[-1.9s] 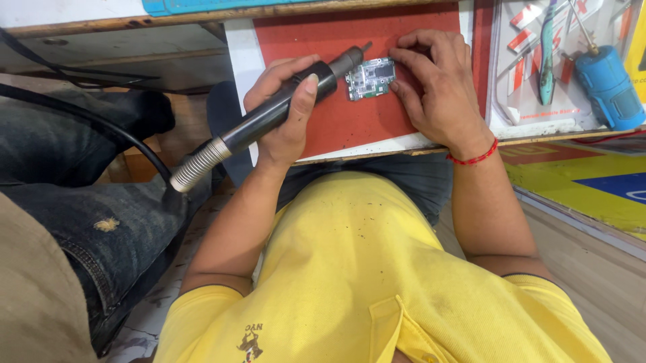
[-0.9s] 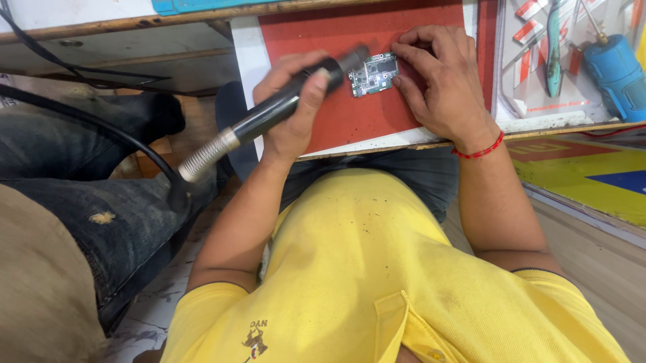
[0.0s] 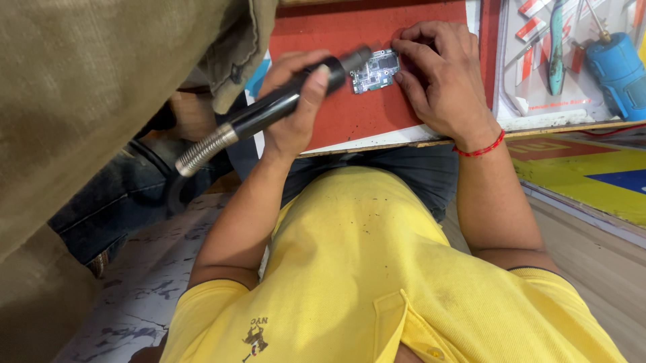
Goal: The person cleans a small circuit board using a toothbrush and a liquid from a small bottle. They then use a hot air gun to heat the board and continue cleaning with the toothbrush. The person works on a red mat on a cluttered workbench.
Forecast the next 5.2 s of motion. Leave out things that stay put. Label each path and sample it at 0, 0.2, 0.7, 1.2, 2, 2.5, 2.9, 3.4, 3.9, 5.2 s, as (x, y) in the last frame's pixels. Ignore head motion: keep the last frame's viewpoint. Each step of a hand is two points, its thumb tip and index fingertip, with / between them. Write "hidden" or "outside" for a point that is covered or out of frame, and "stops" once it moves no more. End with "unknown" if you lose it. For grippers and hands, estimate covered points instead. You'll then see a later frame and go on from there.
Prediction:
black hot air gun handle: (277, 106) (280, 102) (281, 103) (271, 103) (270, 109) (269, 108) (247, 107) (268, 122) (261, 122) (270, 109)
small green circuit board: (374, 72) (375, 69) (376, 70) (373, 87) (371, 89) (358, 105) (358, 105) (358, 96) (359, 95) (373, 87)
left hand: (327, 80)/(327, 62) (327, 77)/(328, 61) (326, 78)/(331, 66) (318, 79)/(328, 74) (316, 82)/(322, 76) (309, 80)/(317, 76) (285, 78)/(301, 76) (311, 99)/(314, 92) (308, 95)/(312, 90) (309, 83)/(315, 74)
right hand: (402, 75)/(398, 49) (402, 73)/(398, 47) (402, 74)/(400, 43) (400, 91)/(396, 67) (397, 94)/(391, 67) (408, 87)/(416, 73) outside/(133, 338) (384, 109)/(381, 74) (384, 106)/(375, 72) (554, 90)/(573, 69)

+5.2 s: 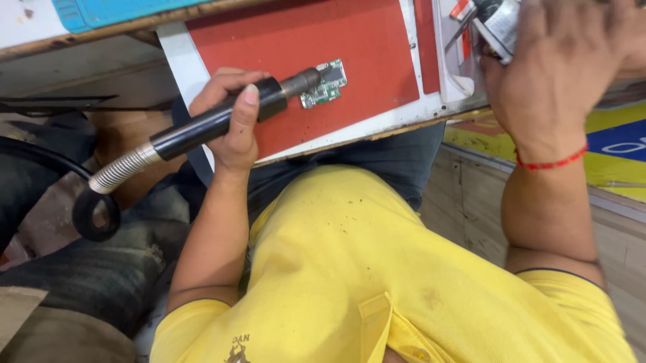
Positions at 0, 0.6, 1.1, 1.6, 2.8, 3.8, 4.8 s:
black hot air gun handle: (215, 123) (221, 124) (209, 129) (206, 130) (216, 120) (193, 130) (201, 131)
black and white squeeze tube: (500, 27) hidden hidden hidden hidden outside outside
left hand: (251, 90)/(258, 78) (261, 93)/(267, 80) (263, 95)/(271, 88) (258, 92)/(263, 82) (258, 90)/(261, 79) (259, 95)/(263, 84) (257, 97)/(262, 84)

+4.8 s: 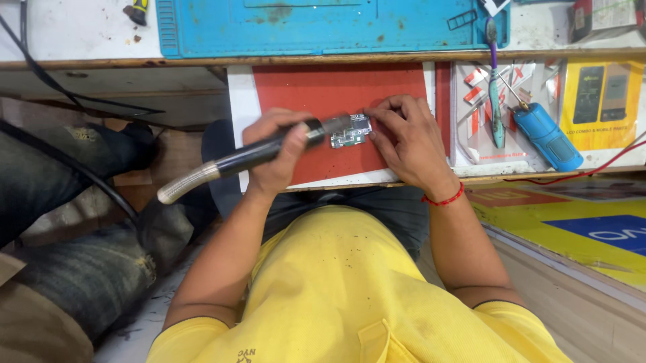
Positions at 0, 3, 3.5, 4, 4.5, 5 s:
black hot air gun handle: (262, 151) (42, 129) stops
small green circuit board: (350, 131) (365, 143) stops
black and white squeeze tube: (494, 5) hidden (390, 135) (302, 213) (298, 218) (309, 215)
small black cap with pin: hidden hidden (359, 26) (382, 145) stops
left hand: (306, 132)/(309, 123) outside (382, 83)/(397, 51) (343, 188)/(332, 122) (347, 185)/(326, 121) (352, 183)/(329, 123)

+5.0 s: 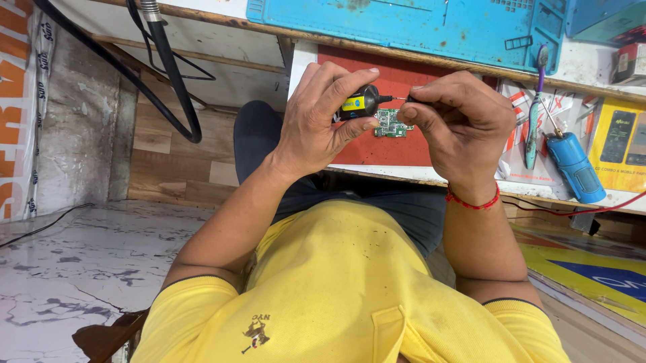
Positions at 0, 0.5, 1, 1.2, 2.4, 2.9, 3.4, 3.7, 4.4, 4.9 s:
black and white squeeze tube: (357, 103) (356, 104) (357, 104) (357, 104) (350, 105) (339, 110) (313, 90) (338, 130) (343, 104) (344, 108)
small black cap with pin: (415, 99) (414, 100) (413, 101) (413, 102) (406, 103) (385, 105) (391, 108) (395, 110) (411, 96) (410, 107)
left hand: (380, 131)/(373, 72) (379, 133)/(373, 73) (380, 133)/(372, 73) (380, 133)/(372, 74) (372, 132)/(364, 76) (362, 135)/(356, 83) (317, 93)/(336, 62) (342, 112)/(363, 98) (361, 136)/(363, 68) (364, 140)/(361, 76)
right hand: (407, 103)/(416, 91) (405, 103)/(416, 94) (404, 106)/(415, 95) (404, 106)/(416, 96) (400, 106)/(412, 95) (393, 113)/(387, 100) outside (398, 113)/(402, 92) (422, 106)/(428, 89) (415, 104)/(424, 98)

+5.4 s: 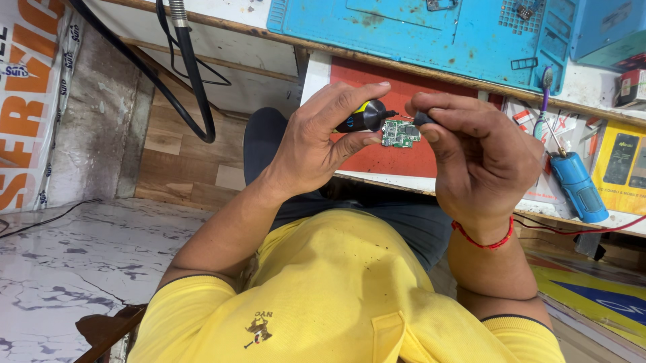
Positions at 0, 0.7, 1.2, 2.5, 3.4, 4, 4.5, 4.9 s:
black and white squeeze tube: (362, 117) (369, 118) (365, 122) (374, 134) (377, 98) (402, 118) (398, 49) hidden
small black cap with pin: (423, 120) (426, 123) (422, 125) (413, 139) (369, 50) (432, 61) outside hidden
left hand: (382, 148)/(385, 84) (384, 150)/(384, 91) (384, 152)/(387, 89) (382, 159)/(391, 106) (377, 140)/(379, 126) (375, 150)/(380, 149) (366, 75)/(369, 74) unknown
right hand: (430, 119)/(440, 117) (431, 124)/(440, 121) (430, 123)/(440, 118) (417, 138)/(428, 135) (385, 146)/(383, 142) (472, 131)/(458, 141) (511, 130)/(509, 135) (413, 164)/(422, 167)

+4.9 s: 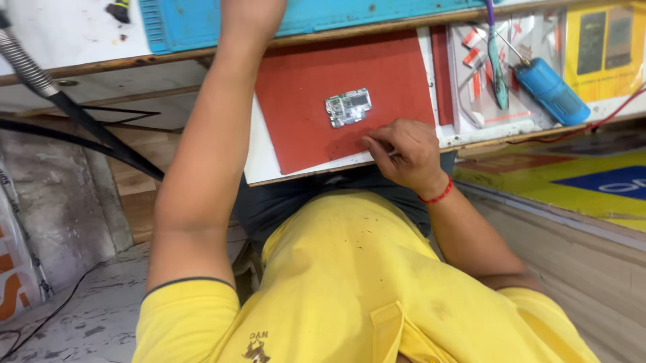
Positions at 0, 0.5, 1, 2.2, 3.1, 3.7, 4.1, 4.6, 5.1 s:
small green circuit board: (348, 107) (348, 105) (334, 96) (328, 109) (325, 116) (323, 105) (341, 122) (339, 106) (339, 110)
purple and teal toothbrush: (494, 45) (494, 45) (371, 106) (345, 108) (350, 119) (329, 142) (348, 133) (350, 122) (340, 137)
right hand: (367, 136)/(376, 137) (522, 82)/(551, 48) (407, 122)/(399, 96) (375, 137)/(349, 107) (374, 121)/(354, 100) (369, 137)/(343, 111) (380, 140)/(360, 118) (389, 141)/(359, 116) (389, 147)/(362, 121)

